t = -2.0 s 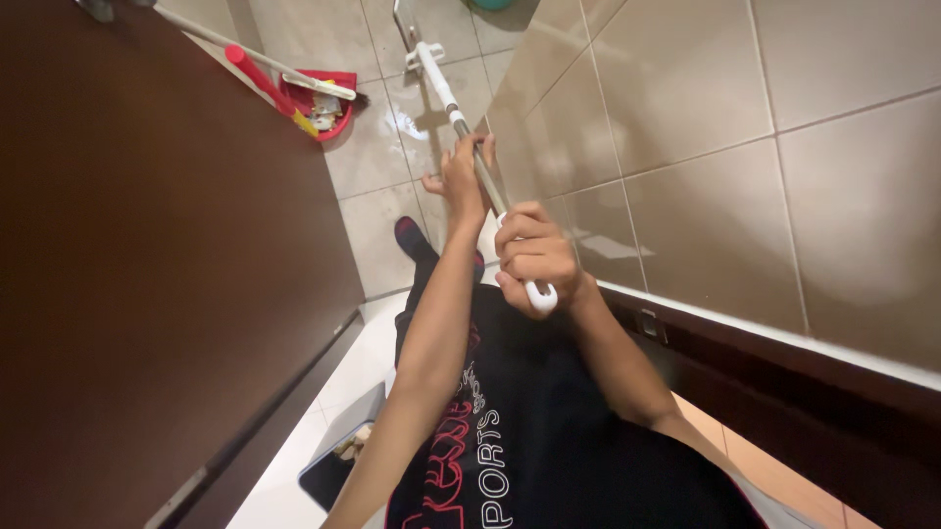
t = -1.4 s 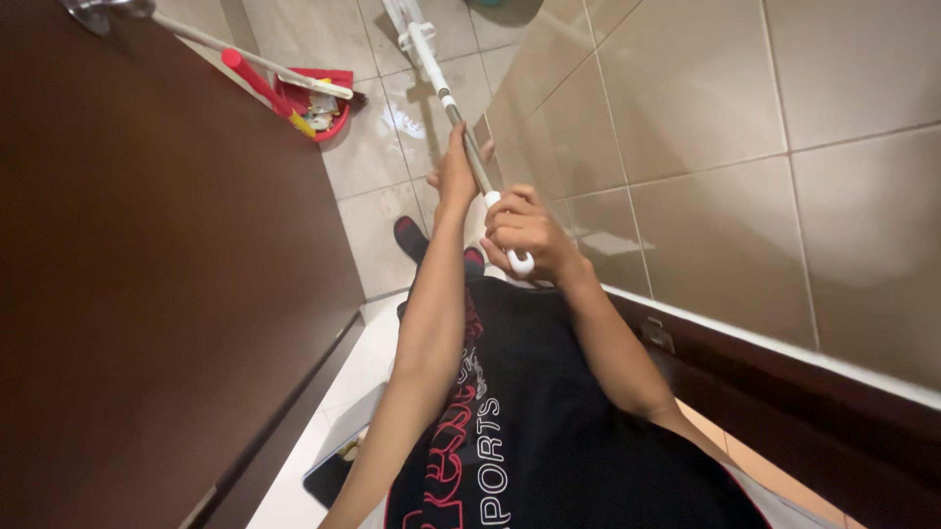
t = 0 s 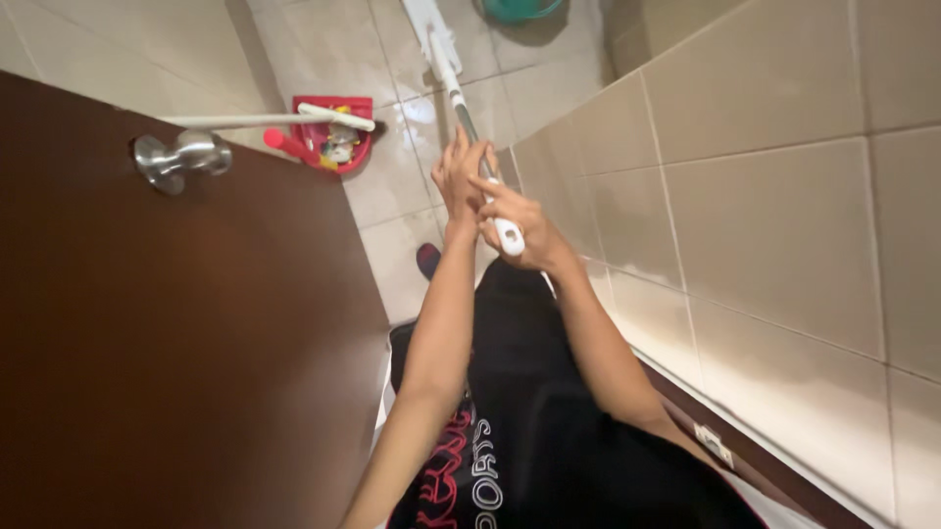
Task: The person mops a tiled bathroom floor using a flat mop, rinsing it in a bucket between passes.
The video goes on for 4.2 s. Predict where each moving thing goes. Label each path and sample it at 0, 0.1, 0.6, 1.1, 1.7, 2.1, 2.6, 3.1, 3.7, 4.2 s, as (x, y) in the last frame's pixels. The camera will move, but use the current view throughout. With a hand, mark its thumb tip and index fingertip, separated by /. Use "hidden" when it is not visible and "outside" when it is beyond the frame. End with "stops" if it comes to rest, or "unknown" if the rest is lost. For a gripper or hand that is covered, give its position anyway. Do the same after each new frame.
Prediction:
white flat mop with metal pole: (465, 118) (461, 112) (446, 33) outside (436, 21) (428, 55) (428, 49) (415, 22) outside (404, 13)
left hand: (492, 150)/(486, 140) (486, 148)/(479, 136) (484, 83)/(470, 60) (507, 57)/outside (518, 143)/(505, 80) (538, 194)/(525, 137) (520, 190)/(508, 136) (520, 156)/(508, 101) (504, 105)/(487, 52) (505, 131)/(488, 89)
right hand: (485, 225)/(482, 216) (478, 219)/(478, 211) (485, 128)/(482, 121) (476, 46)/(472, 26) (478, 117)/(488, 115) (497, 178)/(512, 180) (490, 181)/(488, 160) (486, 136)/(494, 131) (472, 98)/(468, 76) (474, 120)/(471, 105)

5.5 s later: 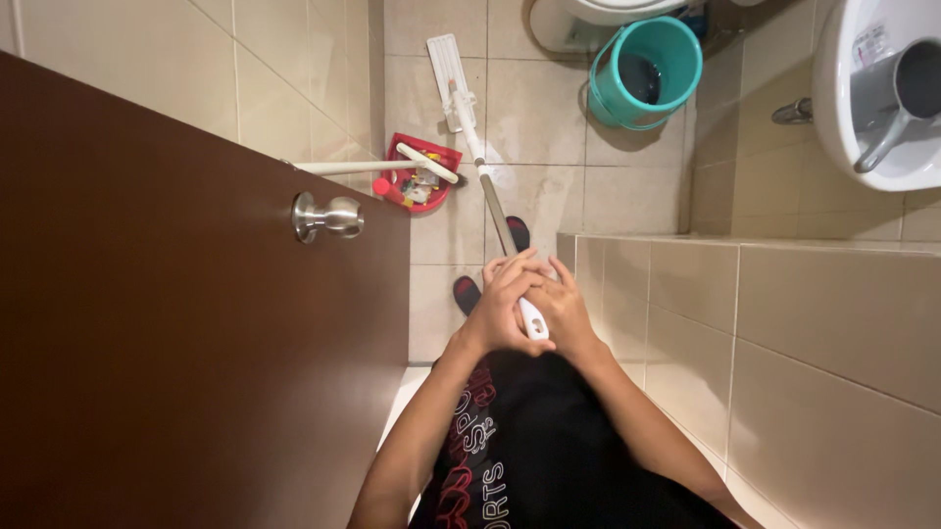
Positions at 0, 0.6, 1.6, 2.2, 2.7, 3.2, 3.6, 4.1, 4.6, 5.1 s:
white flat mop with metal pole: (488, 185) (477, 117) (461, 72) (474, 156) (471, 171) (464, 156) (449, 129) (474, 121) (498, 136) (533, 135)
left hand: (554, 349)/(544, 283) (545, 257)/(531, 200) (534, 188)/(513, 140) (539, 278)/(525, 230) (554, 312)/(536, 261) (537, 296)/(524, 249) (465, 192)/(476, 177) (469, 145)/(494, 145) (494, 143)/(509, 147) (533, 143)/(548, 147)
right hand: (515, 307)/(518, 291) (516, 231)/(510, 208) (503, 171)/(498, 151) (520, 260)/(514, 238) (525, 292)/(523, 272) (512, 281)/(504, 257) (479, 228)/(478, 200) (513, 174)/(513, 166) (561, 192)/(561, 198) (717, 269)/(700, 263)

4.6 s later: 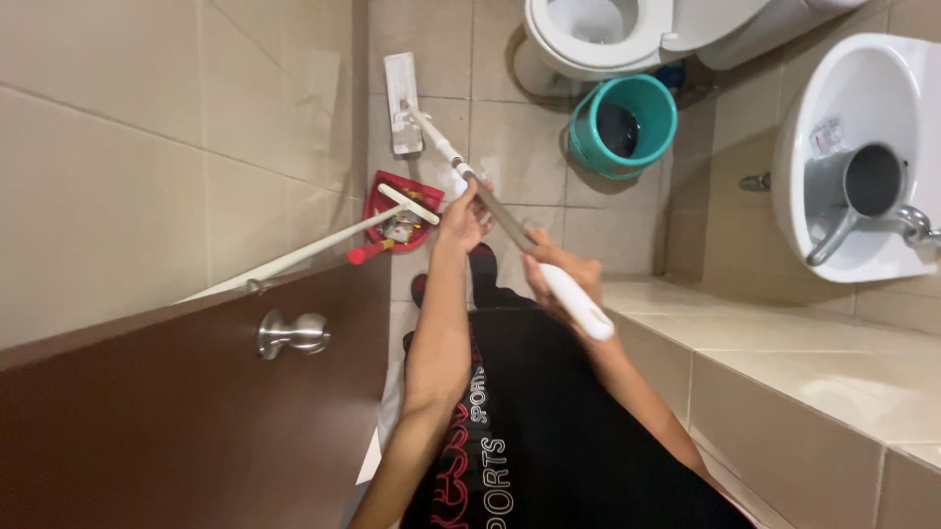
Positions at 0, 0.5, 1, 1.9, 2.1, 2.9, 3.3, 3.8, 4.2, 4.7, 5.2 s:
white flat mop with metal pole: (473, 179) (505, 191) (501, 174) (459, 177) (441, 177) (413, 187) (411, 206) (391, 204) (397, 188) (394, 186) (405, 166)
left hand: (471, 179)/(486, 184) (507, 190)/(522, 194) (505, 176)/(519, 178) (459, 169)/(466, 170) (438, 168)/(453, 165) (420, 194)/(440, 185) (424, 219)/(441, 217) (422, 224)/(437, 224) (448, 231)/(450, 229) (434, 234)/(438, 237) (430, 204)/(441, 211)
right hand: (529, 250)/(529, 255) (672, 353)/(657, 344) (641, 291)/(628, 288) (534, 271)/(530, 275) (503, 272)/(504, 269) (455, 279)/(450, 272) (448, 291)/(444, 284) (435, 352)/(427, 309) (444, 324)/(444, 289) (421, 325)/(425, 288) (439, 296)/(439, 259)

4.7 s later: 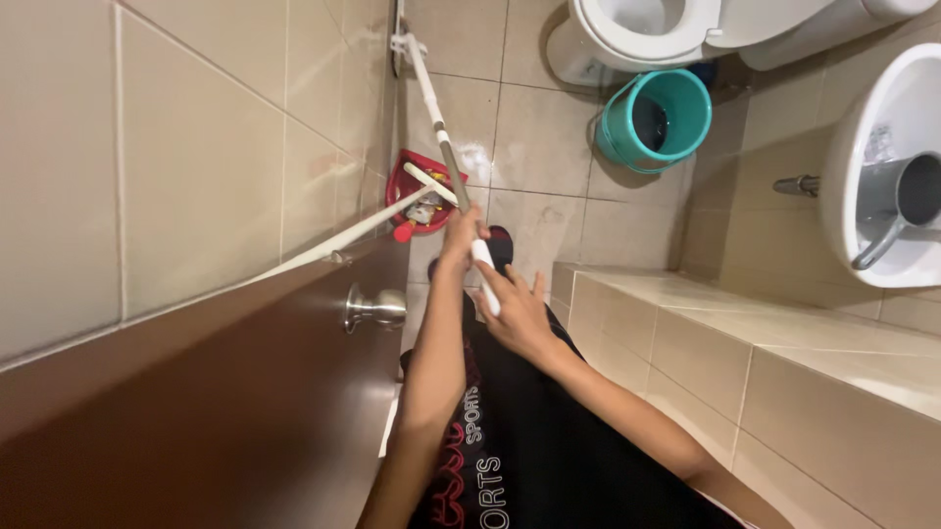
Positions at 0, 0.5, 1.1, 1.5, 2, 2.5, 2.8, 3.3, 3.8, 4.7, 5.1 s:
white flat mop with metal pole: (448, 154) (459, 134) (473, 157) (465, 204) (457, 250) (458, 283) (457, 276) (462, 256) (472, 226) (486, 144) (492, 123)
left hand: (479, 206)/(483, 209) (476, 175)/(485, 183) (515, 230)/(508, 221) (517, 267)/(509, 263) (505, 311)/(497, 309) (508, 362)/(500, 359) (506, 364)/(500, 360) (517, 350)/(503, 338) (513, 312)/(511, 304) (530, 232)/(526, 223) (536, 211)/(530, 201)
right hand: (475, 298)/(481, 261) (489, 269)/(492, 233) (507, 276)/(501, 248) (511, 318)/(502, 292) (496, 362)/(488, 339) (495, 419)/(492, 389) (499, 419)/(490, 388) (504, 393)/(494, 366) (513, 362)/(501, 332) (531, 268)/(519, 237) (542, 253)/(523, 219)

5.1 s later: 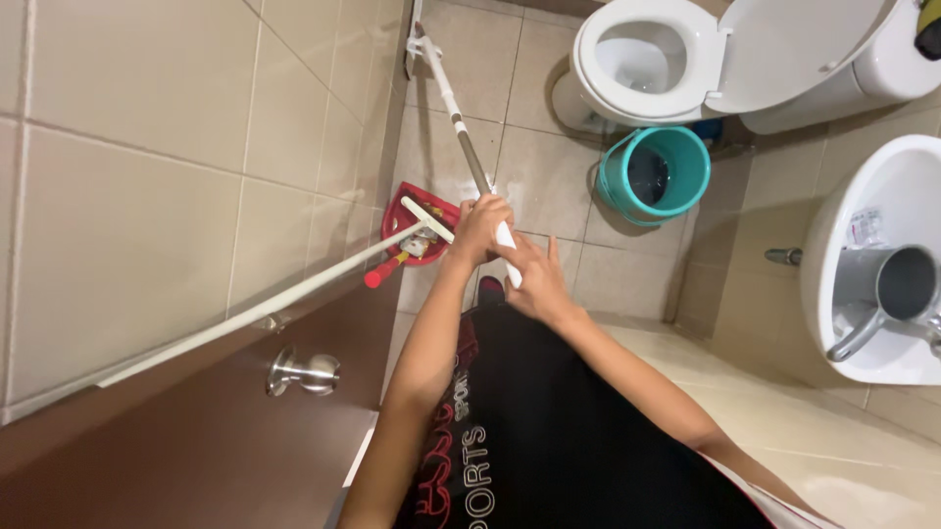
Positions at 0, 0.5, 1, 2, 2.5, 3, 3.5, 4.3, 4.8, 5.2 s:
white flat mop with metal pole: (466, 144) (455, 156) (444, 220) (426, 314) (427, 308) (431, 260) (448, 215) (458, 163) (463, 142) (459, 141)
left hand: (512, 237)/(506, 227) (508, 238)/(497, 223) (491, 293)/(482, 282) (463, 391)/(458, 391) (460, 384)/(456, 379) (476, 339)/(468, 331) (491, 294)/(483, 288) (500, 246)/(495, 240) (503, 228)/(497, 223) (505, 231)/(498, 226)
right hand: (511, 281)/(492, 245) (503, 277)/(484, 262) (487, 335)/(476, 328) (451, 455)/(441, 445) (448, 443)/(437, 429) (455, 384)/(454, 351) (472, 336)/(469, 306) (486, 284)/(480, 253) (489, 266)/(482, 234) (491, 272)/(481, 241)

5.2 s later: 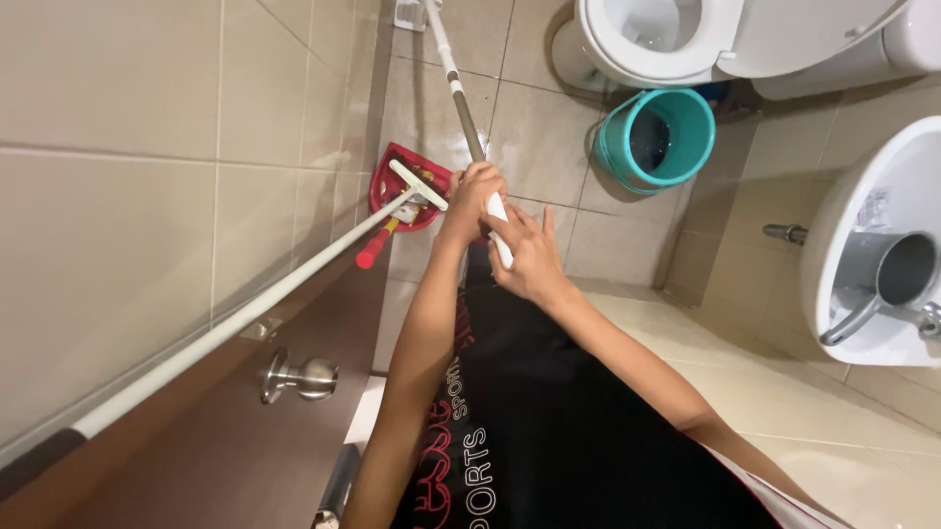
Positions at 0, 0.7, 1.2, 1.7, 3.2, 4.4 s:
white flat mop with metal pole: (460, 103) (449, 166) (437, 214) (438, 263) (453, 175) (459, 139)
left hand: (507, 203)/(500, 198) (492, 243)/(490, 235) (476, 283)/(475, 277) (473, 337)/(467, 328) (498, 254)/(486, 247) (492, 224)/(486, 220)
right hand: (492, 248)/(482, 215) (494, 298)/(476, 268) (471, 347)/(459, 313) (461, 400)/(452, 366) (476, 309)/(469, 270) (485, 277)/(470, 259)

